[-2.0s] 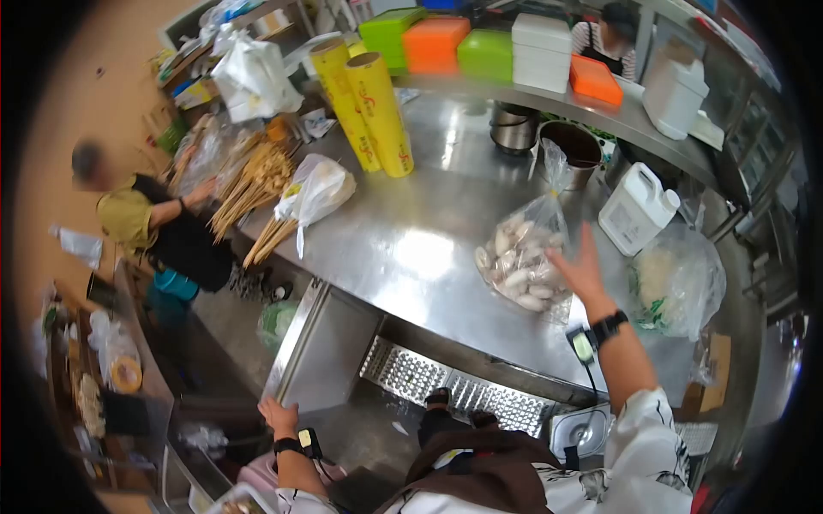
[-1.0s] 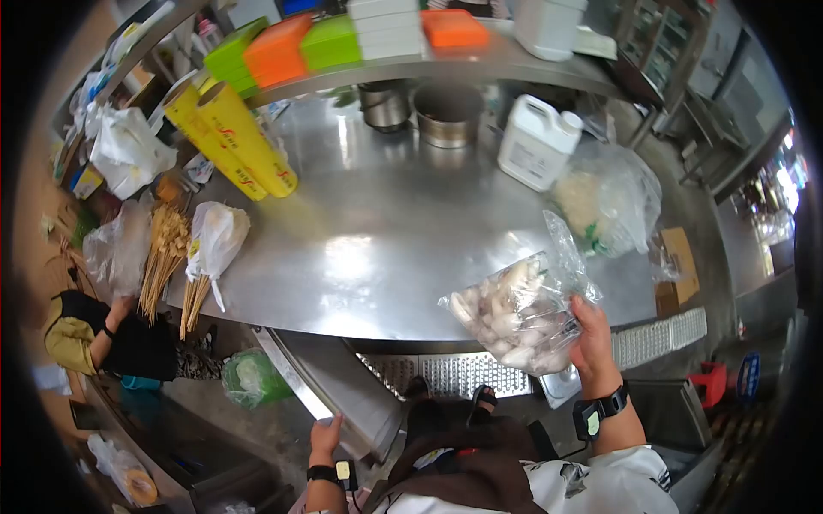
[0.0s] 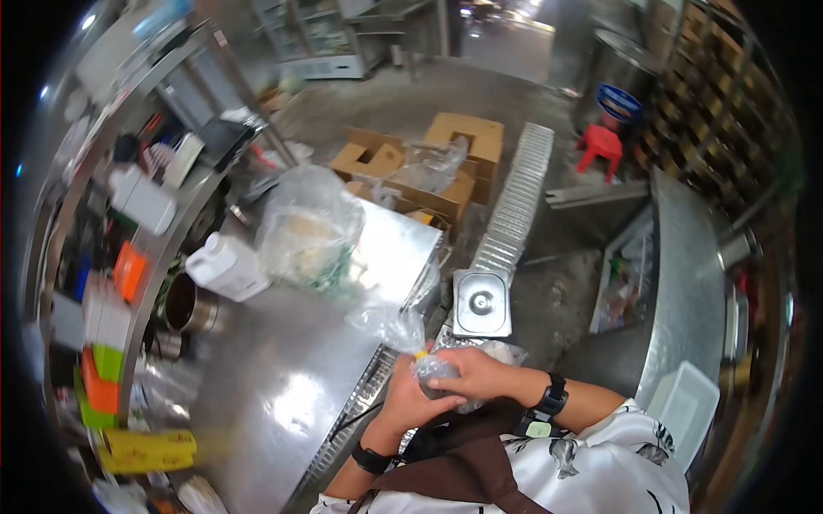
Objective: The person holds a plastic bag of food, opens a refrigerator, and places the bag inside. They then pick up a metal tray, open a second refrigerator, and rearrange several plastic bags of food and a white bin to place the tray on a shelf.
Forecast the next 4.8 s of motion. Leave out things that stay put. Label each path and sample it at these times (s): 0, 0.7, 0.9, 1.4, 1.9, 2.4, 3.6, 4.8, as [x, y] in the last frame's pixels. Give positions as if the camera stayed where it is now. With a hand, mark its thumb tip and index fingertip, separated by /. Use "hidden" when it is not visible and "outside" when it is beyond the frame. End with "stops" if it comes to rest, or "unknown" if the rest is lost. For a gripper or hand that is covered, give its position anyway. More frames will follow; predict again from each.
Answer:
clear bag of pale food pieces: [457, 369] [533, 309] [537, 289] [515, 235] [492, 170] [513, 163] [507, 122] [600, 139]
steel undercounter refrigerator door: [585, 221] [585, 221] [585, 221] [585, 221] [584, 213] [588, 171] stops
left hand: [457, 400]/[424, 351] [540, 318]/[543, 312] [552, 296]/[556, 289] [515, 218]/[514, 217] [465, 145]/[463, 144] [501, 141]/[498, 141] [483, 52]/[493, 77] [595, 116]/[596, 127]
right hand: [433, 381]/[427, 362] [550, 340]/[560, 284] [545, 304]/[547, 274] [562, 223]/[568, 209] [553, 204]/[564, 188] [564, 206]/[563, 196] [521, 98]/[511, 95] [630, 159]/[630, 174]

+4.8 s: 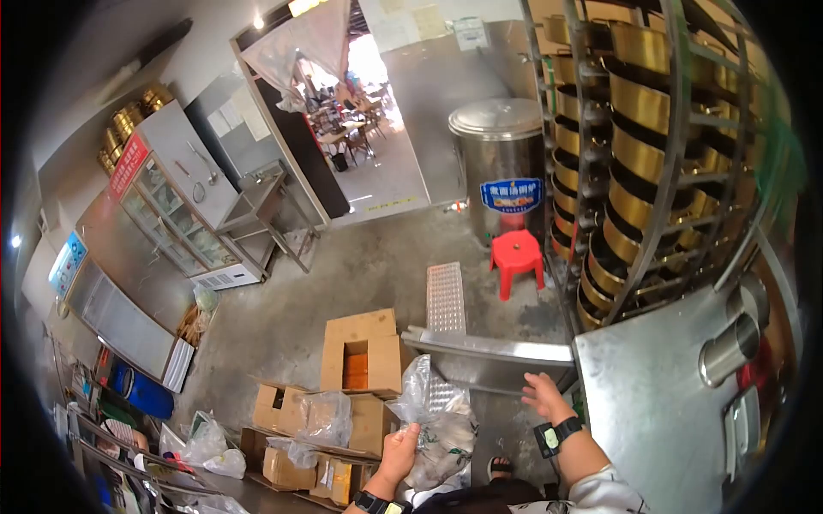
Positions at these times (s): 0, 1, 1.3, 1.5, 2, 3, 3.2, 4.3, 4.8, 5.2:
clear bag of pale food pieces: [440, 443] [552, 287] [581, 357] [576, 432] [502, 480] [525, 450] [521, 453] [531, 450] [583, 440] [600, 439]
steel undercounter refrigerator door: [489, 362] [548, 363] [545, 377] [543, 385] [537, 406] stops
left hand: [415, 424]/[424, 438] [522, 225]/[551, 235] [586, 287]/[603, 309] [608, 377]/[608, 406] [504, 467]/[504, 467] [588, 444]/[611, 439] [581, 436]/[596, 436] [575, 416]/[579, 416] [565, 425]/[570, 422] [574, 419]/[579, 418]
right hand: [525, 377]/[538, 375] [554, 357]/[546, 360] [591, 399]/[579, 370] [573, 474]/[579, 441] [486, 502]/[498, 489] [510, 459]/[524, 451] [503, 464]/[518, 454] [518, 456]/[526, 454] [578, 444]/[582, 443] [603, 434]/[601, 437]

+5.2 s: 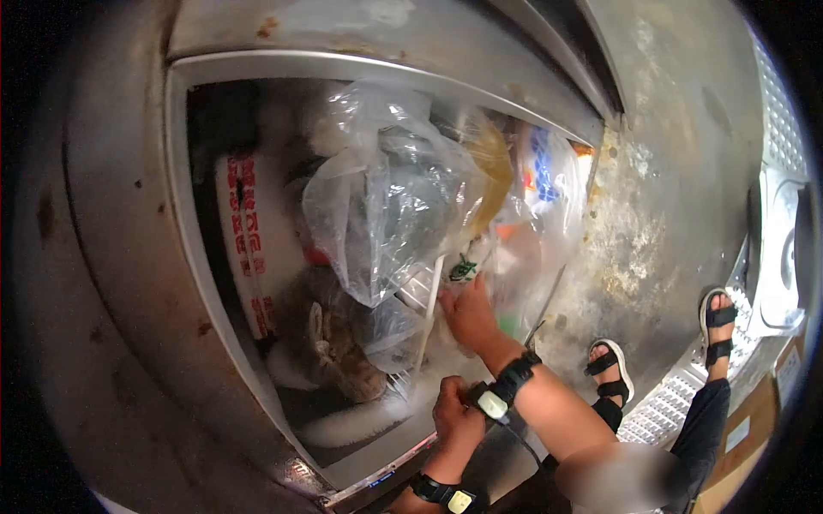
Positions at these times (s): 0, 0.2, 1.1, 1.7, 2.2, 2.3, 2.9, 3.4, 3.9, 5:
clear bag of pale food pieces: [465, 276] [483, 270] hidden hidden hidden hidden hidden hidden hidden hidden
clear bag with blue label and reddish food: [534, 212] [534, 212] [502, 233] [535, 229] [535, 229] [535, 229] [535, 229] [535, 229] hidden hidden
left hand: [478, 387]/[467, 383] [473, 379]/[460, 376] [425, 282]/[414, 275] [527, 371]/[492, 348] [733, 354]/[731, 333] [702, 381]/[698, 362] [758, 265]/[750, 258] [758, 338]/[758, 310] unknown
right hand: [449, 291]/[461, 277] [481, 306]/[500, 284] [704, 347]/[707, 336] [786, 316]/[796, 306] unknown

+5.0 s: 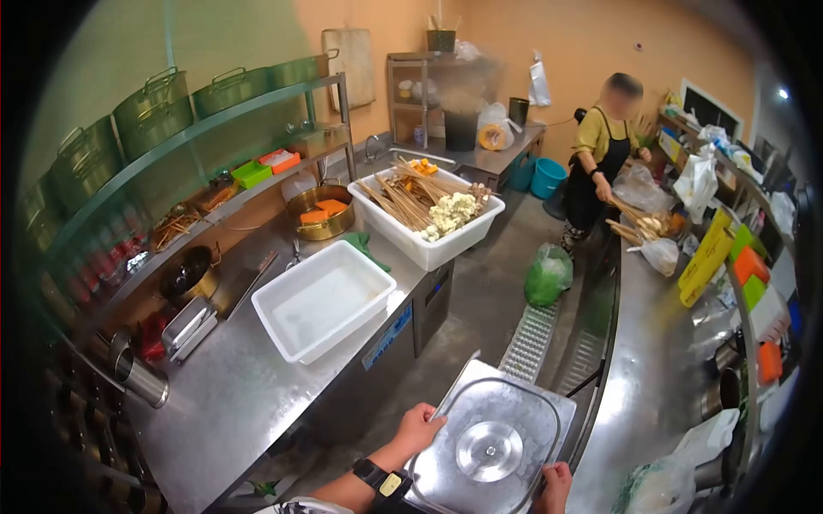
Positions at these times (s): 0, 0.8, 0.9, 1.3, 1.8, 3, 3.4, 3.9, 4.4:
lidded steel tray: [490, 446] [560, 409] [564, 410] [578, 427] [578, 459] outside hidden hidden hidden
left hand: [446, 418]/[435, 416] [542, 362]/[540, 358] [549, 360]/[547, 356] [578, 370]/[575, 366] [590, 404]/[588, 397] outside unknown
right hand: [547, 471]/[543, 468] [607, 431]/[608, 437] [606, 435]/[606, 441] [607, 462]/[605, 468] [598, 503]/[594, 508] outside unknown

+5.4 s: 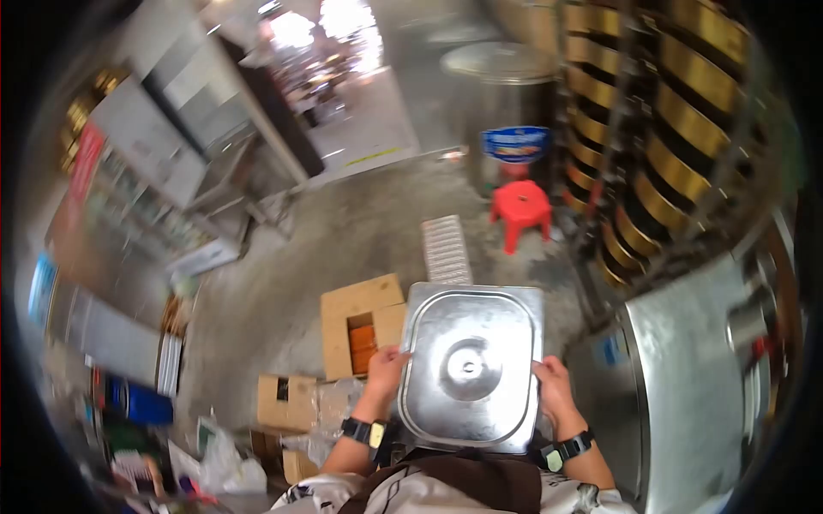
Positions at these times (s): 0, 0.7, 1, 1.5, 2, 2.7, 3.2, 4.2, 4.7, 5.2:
lidded steel tray: [471, 366] [386, 239] [367, 199] [332, 167] [274, 169] [204, 223] [170, 258] [137, 282] [124, 276] [120, 269]
left hand: [408, 355]/[404, 353] [349, 260]/[344, 266] [336, 215]/[332, 223] [318, 188]/[315, 195] [264, 189]/[263, 195] [201, 234]/[200, 238] [165, 272]/[164, 275] [132, 295]/[133, 297] [120, 278]/[121, 282] [115, 269]/[114, 273]
right hand: [532, 365]/[534, 369] [428, 216]/[431, 212] [402, 179]/[405, 176] [349, 145]/[353, 143] [286, 149]/[288, 146] [207, 210]/[210, 209] [174, 245]/[177, 243] [141, 268]/[144, 267] [126, 269]/[127, 274] [124, 265]/[128, 271]

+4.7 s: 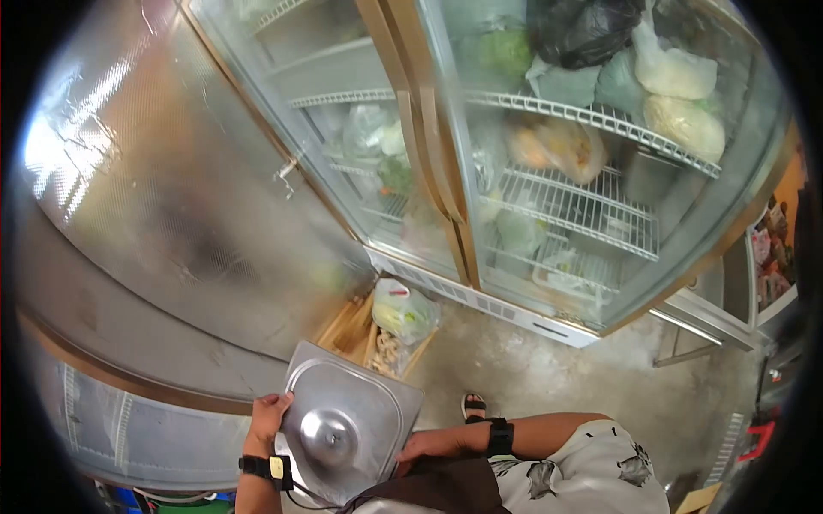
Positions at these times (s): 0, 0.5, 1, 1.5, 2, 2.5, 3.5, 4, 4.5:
lidded steel tray: [341, 430] [310, 383] [282, 353] [276, 345] [283, 330] [310, 315] [295, 323] [319, 309] hidden
glass refrigerator door with bronze frame: [592, 167] [592, 167] [592, 167] [559, 179] [614, 408] [657, 427] [617, 270] stops
pale green plastic bag of vegetables: [517, 235] [517, 235] [517, 235] [517, 235] [517, 235] [517, 235] [547, 224] [513, 212] [517, 212]
left hand: [288, 393]/[290, 404] [259, 345]/[254, 363] [246, 310]/[242, 322] [256, 298]/[246, 308] [271, 282]/[258, 289] [297, 266]/[281, 273] [251, 302]/[252, 310] [272, 287]/[273, 296] unknown
right hand: [396, 459]/[401, 477] [369, 418]/[380, 429] [443, 214]/[449, 205] [422, 206]/[419, 222] [489, 489]/[475, 473] [535, 470]/[537, 465] [540, 235]/[546, 234] [482, 222]/[482, 221] unknown

